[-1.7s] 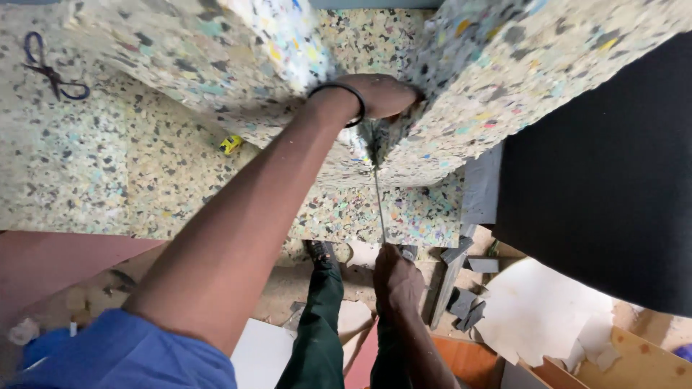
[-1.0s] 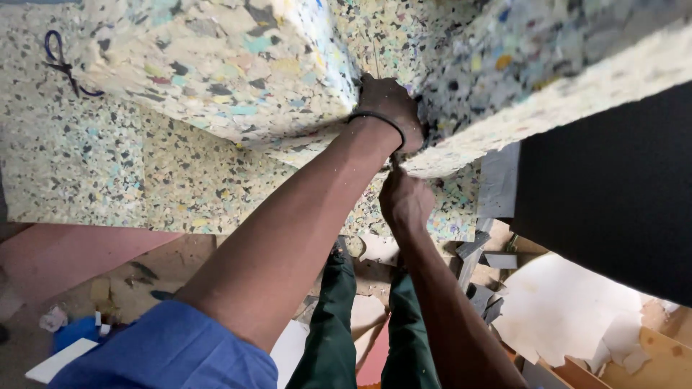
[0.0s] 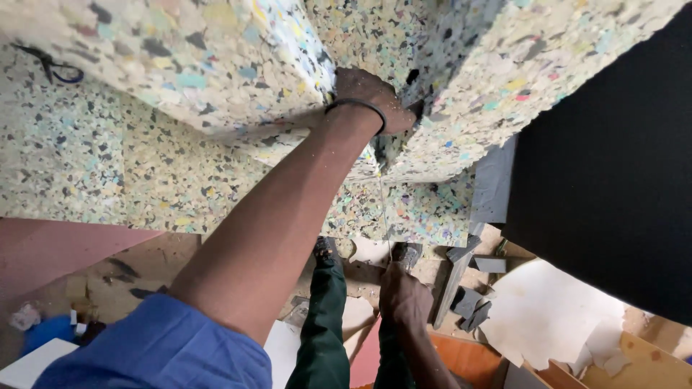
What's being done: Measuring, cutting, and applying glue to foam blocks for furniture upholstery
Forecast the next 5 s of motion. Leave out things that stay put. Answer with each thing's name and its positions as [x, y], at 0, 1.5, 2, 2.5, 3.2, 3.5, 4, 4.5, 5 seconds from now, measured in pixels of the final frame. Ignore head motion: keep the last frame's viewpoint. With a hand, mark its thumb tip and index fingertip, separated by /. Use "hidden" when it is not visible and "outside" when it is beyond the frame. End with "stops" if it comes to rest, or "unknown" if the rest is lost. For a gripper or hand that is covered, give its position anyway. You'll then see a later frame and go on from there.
long thin knife: [385, 216] [383, 152] [382, 173] [386, 210] [386, 204] [384, 171] [384, 181] [382, 201] [383, 217]
shorter speckled foam block: [503, 81] [518, 76] [519, 76] [521, 89] [529, 103] [519, 108] [523, 106] [513, 104] [514, 108]
longer speckled foam block: [205, 65] [219, 68] [214, 67] [215, 69] [219, 80] [212, 87] [206, 92] [205, 90] [214, 92]
left hand: [428, 112]/[377, 103] [442, 107]/[393, 116] [438, 113]/[395, 112] [444, 119]/[412, 119] [404, 128]/[390, 135] [415, 137]/[387, 127] [426, 135]/[379, 137] stops
right hand: [389, 265]/[393, 280] [380, 175]/[380, 188] [383, 191]/[382, 212] [387, 269]/[393, 268] [383, 244]/[383, 247] [381, 196]/[381, 205] [378, 199]/[380, 210] [384, 245]/[383, 235] [378, 267]/[380, 265]

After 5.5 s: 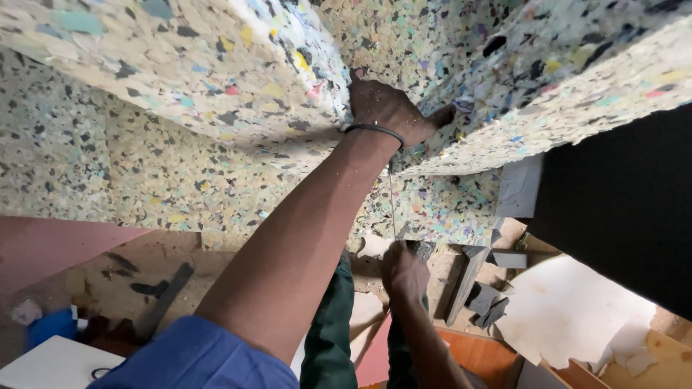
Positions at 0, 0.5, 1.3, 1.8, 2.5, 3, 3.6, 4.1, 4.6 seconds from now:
long thin knife: [393, 207] [387, 183] [383, 224] [388, 184] [390, 178] [387, 166] [387, 162] [387, 184] [388, 163]
shorter speckled foam block: [551, 92] [549, 95] [541, 88] [515, 94] [471, 89] [448, 93] stops
longer speckled foam block: [200, 70] [192, 71] [230, 62] [238, 66] [210, 72] [328, 35] [325, 66] [326, 71] [322, 77]
left hand: [447, 119]/[393, 120] [450, 117]/[393, 120] [453, 108]/[391, 111] [455, 108]/[398, 122] [379, 128]/[401, 110] [389, 86]/[383, 82] [384, 108]/[380, 120] [390, 108]/[384, 121] [391, 110]/[388, 120]
right hand: [390, 261]/[391, 258] [383, 205]/[382, 220] [385, 267]/[384, 273] [387, 205]/[389, 210] [391, 204]/[390, 216] [387, 195]/[386, 210] [387, 183]/[387, 177] [383, 209]/[382, 227] [385, 182]/[381, 201]

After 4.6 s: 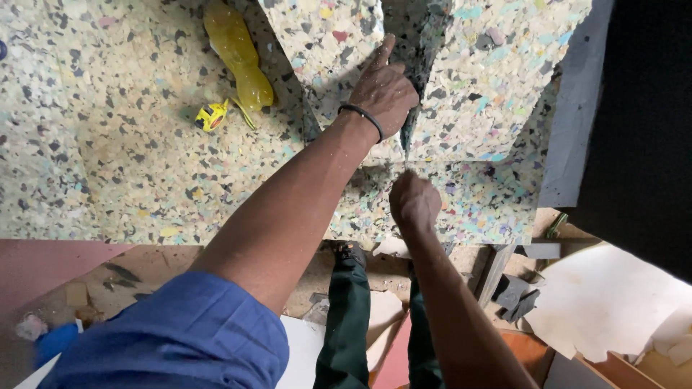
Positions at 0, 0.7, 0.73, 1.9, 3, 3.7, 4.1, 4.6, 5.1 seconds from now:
long thin knife: [407, 157] [397, 181] [402, 191] [431, 208] stops
shorter speckled foam block: [487, 76] [487, 76] [487, 76] [541, 11] [499, 263] [496, 216] [493, 198] [481, 240] [499, 262]
longer speckled foam block: [328, 59] [322, 60] [321, 61] outside stops
left hand: [408, 93]/[405, 106] [418, 101]/[423, 91] [413, 106]/[418, 99] [471, 132]/[433, 134] [430, 351]/[401, 307] [441, 207]/[437, 200] [396, 212]/[344, 175] [446, 266]/[407, 261] [430, 308]/[420, 277]
right hand: [404, 178]/[401, 201] [403, 219]/[405, 225] [404, 228]/[406, 236] [514, 128]/[562, 105] [563, 383]/[525, 304] [554, 293]/[532, 266] [543, 305]/[539, 261] [575, 374]/[572, 294] outside/[627, 353]

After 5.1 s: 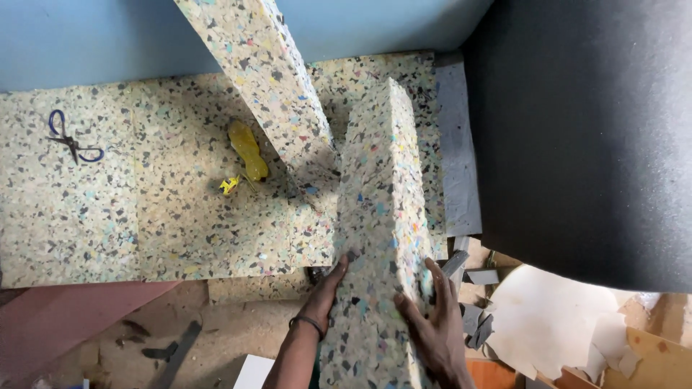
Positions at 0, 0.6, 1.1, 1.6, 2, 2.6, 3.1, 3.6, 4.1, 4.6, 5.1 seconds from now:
shorter speckled foam block: [378, 232] [394, 219] [385, 199] [124, 207] [135, 238] [138, 207] stops
longer speckled foam block: [268, 86] [268, 86] [268, 86] [268, 86] [268, 86] [268, 86] [268, 86] [268, 86] [254, 54] [201, 177] [244, 194]
yellow plastic glue bottle: [248, 150] [248, 150] [248, 150] [248, 150] [248, 150] [248, 150] [255, 173] [353, 230] [391, 241] [421, 266] outside
left hand: [345, 256]/[352, 258] [369, 258]/[340, 264] [337, 278]/[322, 252] [212, 294]/[231, 287] [124, 258]/[143, 265] [258, 172]/[235, 165] [271, 183]/[267, 191] [287, 206]/[286, 192] [265, 68]/[251, 70] [246, 223]/[228, 233] [159, 249]/[187, 229]
right hand: [398, 291]/[425, 258] [430, 301]/[436, 276] [426, 310]/[429, 280] [303, 319]/[291, 249] [247, 234]/[253, 200] [283, 224]/[293, 208] [302, 220]/[319, 210] [339, 240]/[350, 238] [365, 287]/[399, 255] [436, 316]/[465, 265] outside

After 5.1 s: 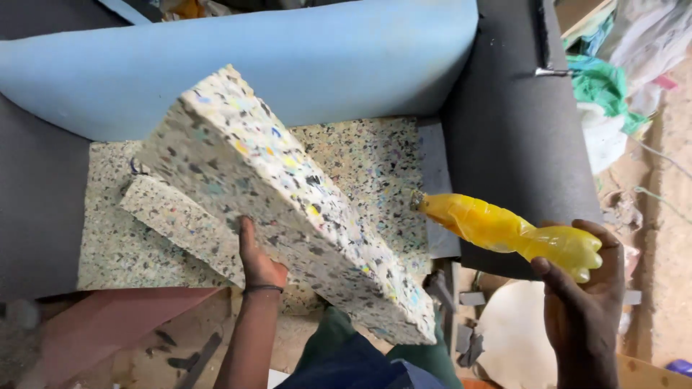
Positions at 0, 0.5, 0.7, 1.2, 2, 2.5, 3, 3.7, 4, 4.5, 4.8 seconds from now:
longer speckled foam block: [287, 200] [436, 212] [421, 234] [373, 249] [362, 230] [377, 223] [378, 235] [353, 235] [340, 227] [323, 230] [312, 227]
yellow plastic glue bottle: [508, 232] [679, 207] [649, 215] [615, 197] [491, 105] outside outside [286, 5] [345, 115] [405, 190] [416, 174]
left hand: [244, 225]/[248, 225] [375, 237]/[360, 226] [364, 252]/[348, 239] [302, 267]/[311, 248] [298, 219]/[328, 192] [294, 222]/[321, 199] [287, 228]/[315, 206] [295, 230]/[330, 207] [286, 229]/[320, 206] [268, 239]/[289, 223] [270, 233]/[292, 221]
right hand: [541, 265]/[578, 227] outside [691, 234]/outside [552, 237]/[577, 176] [412, 148]/[469, 74] [325, 28]/outside [248, 64]/outside [238, 76]/outside [304, 162]/[329, 89] [376, 217]/[406, 167] [388, 197]/[423, 150]

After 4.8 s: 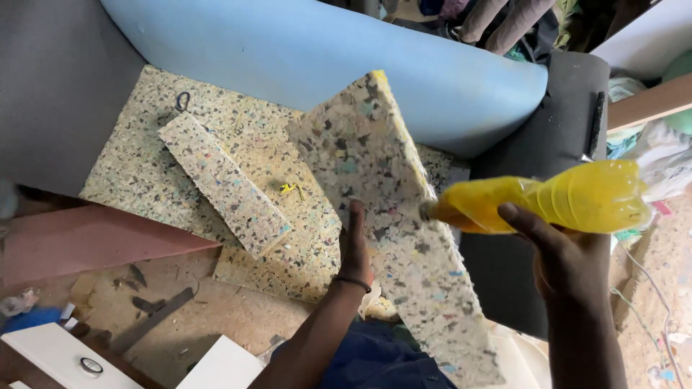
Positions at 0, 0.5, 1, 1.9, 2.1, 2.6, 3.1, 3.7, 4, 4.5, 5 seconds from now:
longer speckled foam block: [389, 216] [365, 198] [355, 206] [356, 206] [356, 204] [357, 204] [359, 202] [368, 194] [379, 197] stops
yellow plastic glue bottle: [541, 201] [553, 254] [639, 271] [487, 179] [512, 220] [531, 221] [548, 190] [543, 111] [505, 43] [514, 56] outside
left hand: [353, 208]/[354, 206] [330, 199]/[323, 209] [278, 203]/[278, 200] [280, 177]/[289, 174] [278, 177]/[289, 175] [278, 177]/[291, 171] [288, 181]/[307, 170] [303, 180]/[332, 165] [311, 178]/[343, 166] [311, 183]/[346, 170] [303, 191]/[334, 171]
right hand: [508, 211]/[546, 185] [545, 250]/[555, 236] [648, 272]/[660, 254] [449, 195]/[479, 162] [472, 229]/[495, 196] [492, 224]/[530, 199] [504, 196]/[544, 173] [485, 128]/[534, 87] [442, 74]/[493, 35] [458, 77]/[507, 40] outside

